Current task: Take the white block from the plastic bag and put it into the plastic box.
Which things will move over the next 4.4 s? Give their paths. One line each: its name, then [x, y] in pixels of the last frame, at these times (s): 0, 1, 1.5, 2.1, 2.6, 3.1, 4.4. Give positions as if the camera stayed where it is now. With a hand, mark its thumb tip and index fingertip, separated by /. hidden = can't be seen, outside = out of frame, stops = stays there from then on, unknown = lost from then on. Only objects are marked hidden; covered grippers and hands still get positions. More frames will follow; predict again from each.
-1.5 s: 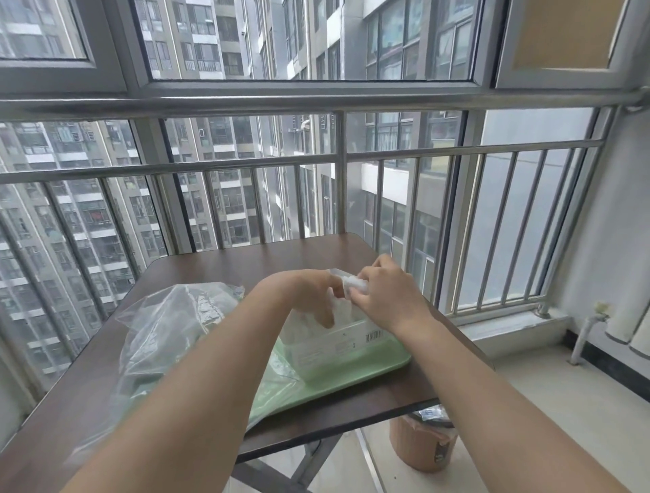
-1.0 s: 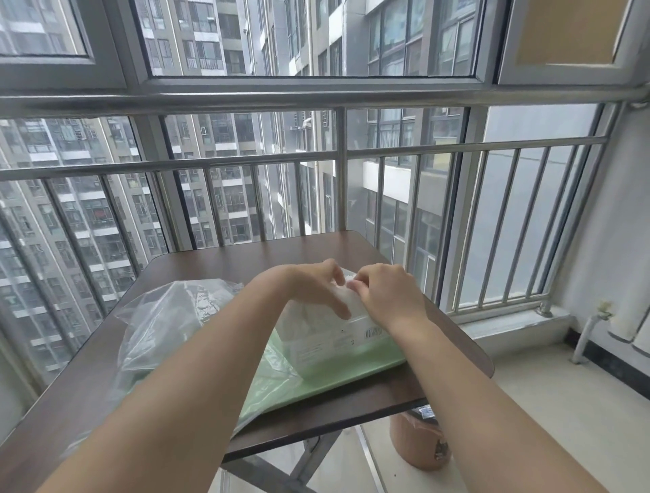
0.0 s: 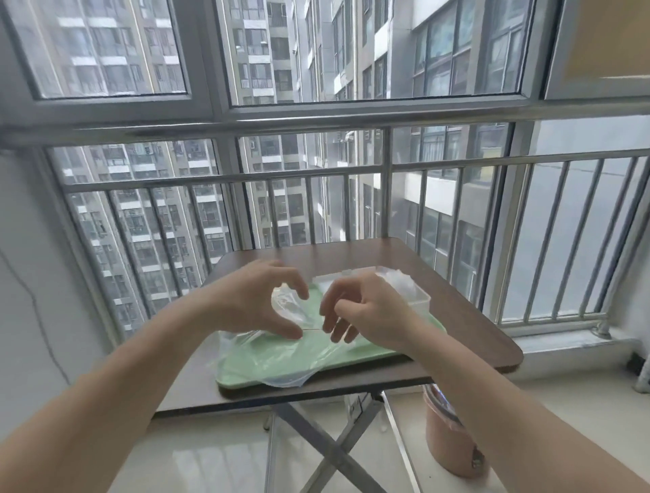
clear plastic zip bag: [272, 341] [252, 310] [254, 315] [255, 316] [258, 310] [269, 341] [250, 318]
bunch of white pads: hidden hidden hidden hidden [251, 306] [314, 262] [346, 267]
left hand: [304, 334]/[310, 298] [254, 262]/[262, 260] [254, 262]/[260, 262] [259, 258]/[268, 257] [259, 253]/[264, 255] [280, 312]/[288, 295] [342, 261]/[341, 252]
right hand: [344, 306]/[325, 315] [266, 320]/[265, 315] [261, 327]/[265, 313] [267, 308]/[261, 312] [259, 313]/[259, 304] [328, 273]/[317, 263] [349, 262]/[354, 249]

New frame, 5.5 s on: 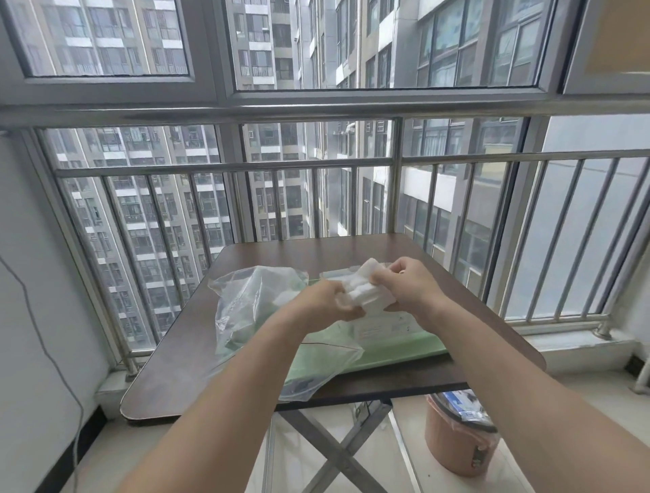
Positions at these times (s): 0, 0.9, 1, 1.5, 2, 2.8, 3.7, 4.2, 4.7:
clear plastic zip bag: [259, 315] [259, 315] [259, 315] [259, 315] [259, 315] [274, 305] [277, 314] [284, 323] [254, 316]
bunch of white pads: hidden hidden hidden hidden hidden hidden hidden [354, 287] [391, 253]
left hand: [363, 311]/[354, 304] [367, 311]/[347, 285] [368, 311]/[347, 285] [367, 309]/[348, 282] [299, 353]/[299, 320] [266, 255]/[270, 248] [273, 263]/[273, 256] [273, 284]/[284, 277] [413, 261]/[386, 261]
right hand: [372, 275]/[384, 277] [361, 313]/[371, 295] [357, 313]/[369, 301] [385, 303]/[365, 307] [350, 297]/[337, 304] [283, 312]/[278, 307] [266, 328]/[266, 319] [348, 290]/[332, 279] [394, 262]/[384, 248]

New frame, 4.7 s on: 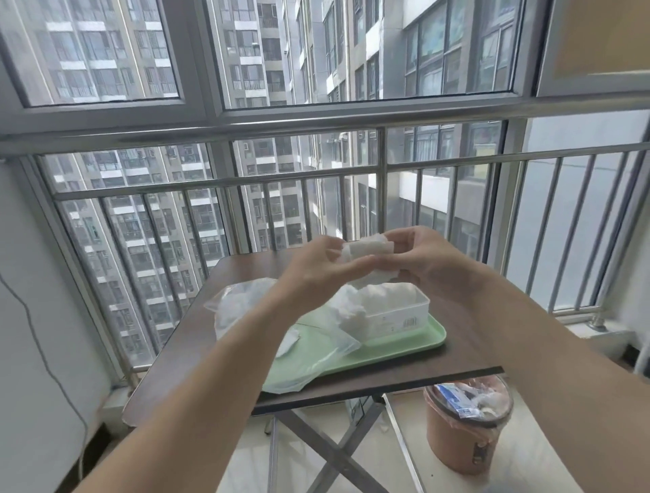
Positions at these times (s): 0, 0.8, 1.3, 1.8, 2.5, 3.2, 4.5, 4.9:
clear plastic zip bag: [289, 341] [289, 341] [289, 341] [289, 341] [289, 341] [228, 338] [252, 339] [249, 346]
bunch of white pads: [369, 257] [364, 294] [354, 293] [351, 294] hidden hidden hidden hidden
left hand: [385, 263]/[363, 264] [371, 317]/[348, 277] [369, 319]/[345, 281] [371, 320]/[344, 284] [334, 259]/[344, 255] [221, 294]/[231, 291] [245, 289]/[250, 287] [239, 297]/[243, 295]
right hand: [372, 265]/[364, 252] [382, 296]/[382, 281] [367, 314]/[372, 290] [373, 305]/[357, 309] [323, 273]/[319, 283] [251, 348]/[254, 360] unknown

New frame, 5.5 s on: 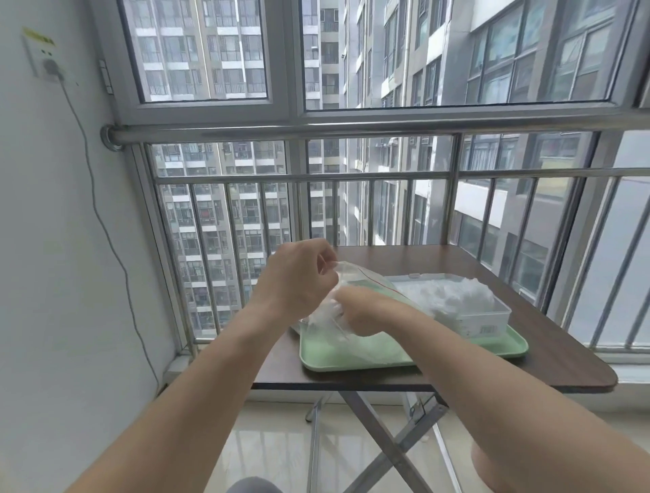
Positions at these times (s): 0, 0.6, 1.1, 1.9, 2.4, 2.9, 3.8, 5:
clear plastic zip bag: [340, 315] [376, 295] stops
bunch of white pads: [327, 313] [438, 253] [462, 244] [479, 245] [464, 290] [449, 296] [442, 294] hidden
left hand: [331, 266]/[334, 264] [418, 253]/[420, 237] [452, 228]/[445, 222] [479, 224]/[460, 235] [454, 316]/[436, 277] [454, 313]/[417, 308] [449, 313]/[425, 312] [424, 298]/[415, 266]
right hand: [342, 315]/[344, 320] [439, 265]/[427, 249] [485, 230]/[458, 241] [483, 240]/[475, 238] [477, 284]/[476, 284] [471, 307]/[475, 302] [451, 307]/[468, 298] [460, 274]/[441, 280]

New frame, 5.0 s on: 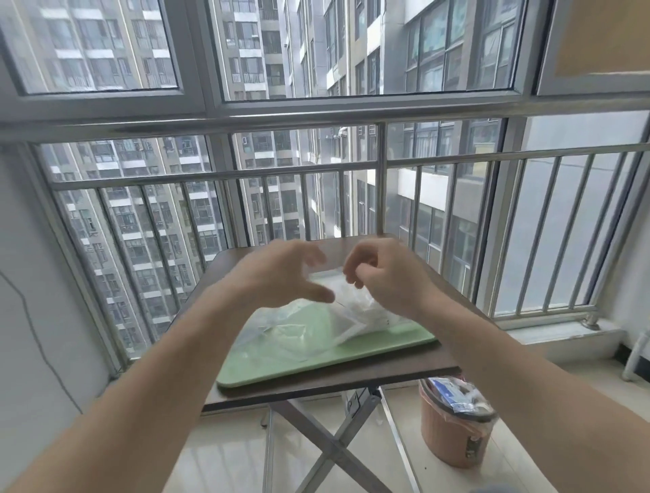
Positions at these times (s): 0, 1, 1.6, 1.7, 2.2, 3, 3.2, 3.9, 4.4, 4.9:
clear plastic zip bag: [284, 330] [243, 313] [240, 315] [244, 317] [267, 328] [260, 304] stops
bunch of white pads: hidden hidden hidden hidden [313, 296] [381, 247] [411, 245] [385, 283] [376, 286] [375, 285]
left hand: [333, 297]/[327, 263] [242, 261]/[253, 255] [245, 256]/[257, 249] [248, 255]/[261, 248] [290, 281]/[297, 272] [381, 269]/[367, 228] [379, 245]/[369, 239] [401, 314]/[363, 291] [389, 311]/[358, 288] [390, 312]/[359, 288]
right hand: [365, 268]/[345, 277] [261, 310]/[255, 296] [259, 295]/[262, 304] [265, 303]/[263, 301] [315, 306]/[312, 285] [388, 245]/[378, 234] [413, 244]/[409, 239] [401, 289]/[401, 284] [393, 297]/[398, 288] [388, 287]/[393, 295]

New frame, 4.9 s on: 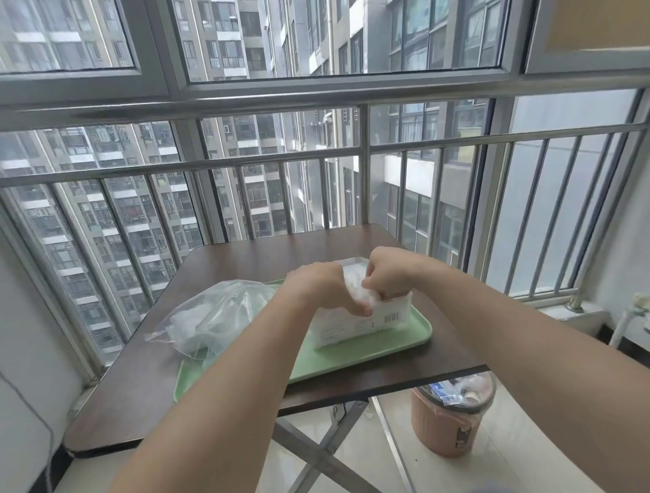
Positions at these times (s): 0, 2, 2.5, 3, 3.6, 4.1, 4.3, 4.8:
clear plastic zip bag: [217, 319] hidden [241, 326] [243, 310] [253, 335] stops
bunch of white pads: hidden [135, 346] [183, 319] [264, 297] [320, 229] [316, 229] [318, 229] [366, 234]
left hand: [375, 314]/[341, 288] [174, 266]/[184, 265] [209, 324]/[212, 335] [212, 303]/[206, 287] [336, 203]/[322, 225] [324, 218]/[306, 210] [309, 212]/[286, 204] [338, 231]/[346, 224]

